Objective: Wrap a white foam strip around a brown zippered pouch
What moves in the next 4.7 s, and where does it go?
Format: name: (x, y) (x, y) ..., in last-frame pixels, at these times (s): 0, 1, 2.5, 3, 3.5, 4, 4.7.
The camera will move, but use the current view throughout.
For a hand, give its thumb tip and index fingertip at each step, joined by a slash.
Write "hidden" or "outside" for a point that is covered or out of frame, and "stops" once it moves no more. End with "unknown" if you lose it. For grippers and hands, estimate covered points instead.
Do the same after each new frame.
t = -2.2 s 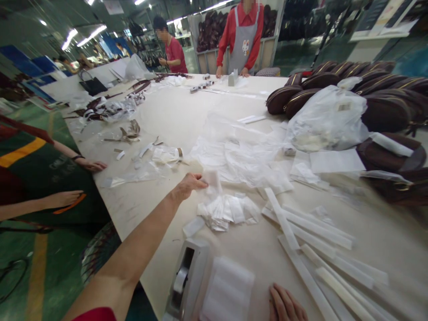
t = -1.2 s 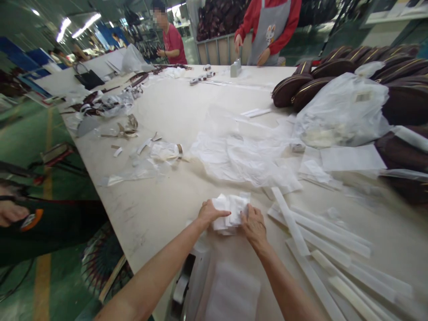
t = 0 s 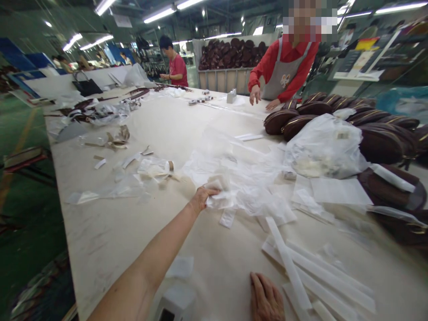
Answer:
bunch of small white wrappers: (218, 190) (230, 164) stops
large translucent plastic sheet: (237, 171) (237, 171) (234, 175) (236, 167) (237, 158) (240, 152) (240, 152)
left hand: (222, 187)/(221, 189) (233, 222)/(230, 219) (222, 204)/(220, 183) (222, 185)/(228, 174) (224, 184)/(225, 167) (216, 253)/(224, 239) outside
right hand: (257, 291)/(251, 276) (254, 289)/(252, 273) (253, 291)/(252, 270) (256, 288)/(252, 270) (257, 287)/(251, 270) (255, 287)/(251, 274) (252, 314)/(249, 293)

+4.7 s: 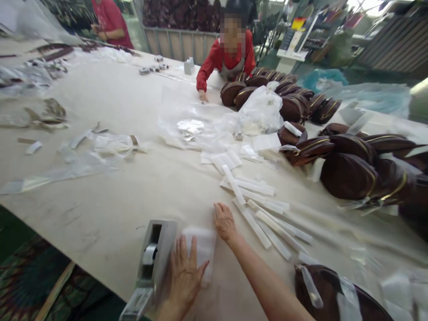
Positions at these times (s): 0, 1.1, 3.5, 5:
stack of white foam sheets: (197, 254) (202, 215) (201, 212) (200, 208)
rectangular white foam sheet: (265, 143) (265, 143) (266, 144) (255, 159)
left hand: (197, 260)/(193, 240) (206, 208)/(207, 196) (219, 199)/(216, 189) (223, 198)/(216, 188)
right hand: (214, 216)/(212, 208) (284, 185)/(279, 176) (265, 158)/(263, 160) (221, 174)/(222, 175)

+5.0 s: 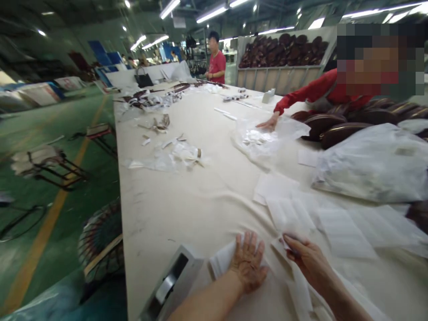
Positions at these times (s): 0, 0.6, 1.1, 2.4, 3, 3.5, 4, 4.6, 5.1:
stack of white foam sheets: (234, 260) (204, 213) stops
left hand: (272, 271)/(264, 245) (224, 222)/(227, 209) (225, 221)/(228, 206) (227, 220)/(231, 205) (227, 220)/(231, 206) stops

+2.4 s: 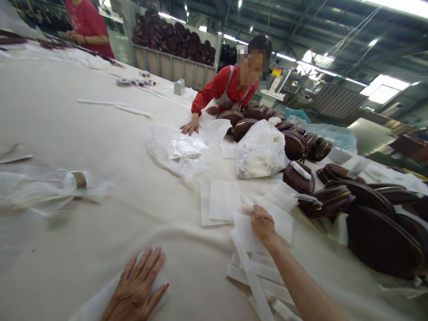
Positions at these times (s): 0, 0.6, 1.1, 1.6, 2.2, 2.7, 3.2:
right hand: (257, 215)/(252, 208) (288, 279)/(288, 258) (311, 320)/(310, 300) (283, 253)/(279, 251) outside (255, 274)/(238, 260) (223, 228)/(220, 211)

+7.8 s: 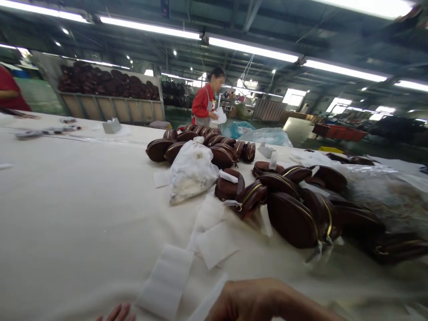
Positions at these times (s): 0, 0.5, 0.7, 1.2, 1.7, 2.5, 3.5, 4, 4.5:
right hand: outside (261, 174)/(262, 173) (264, 194)/(264, 191) unknown

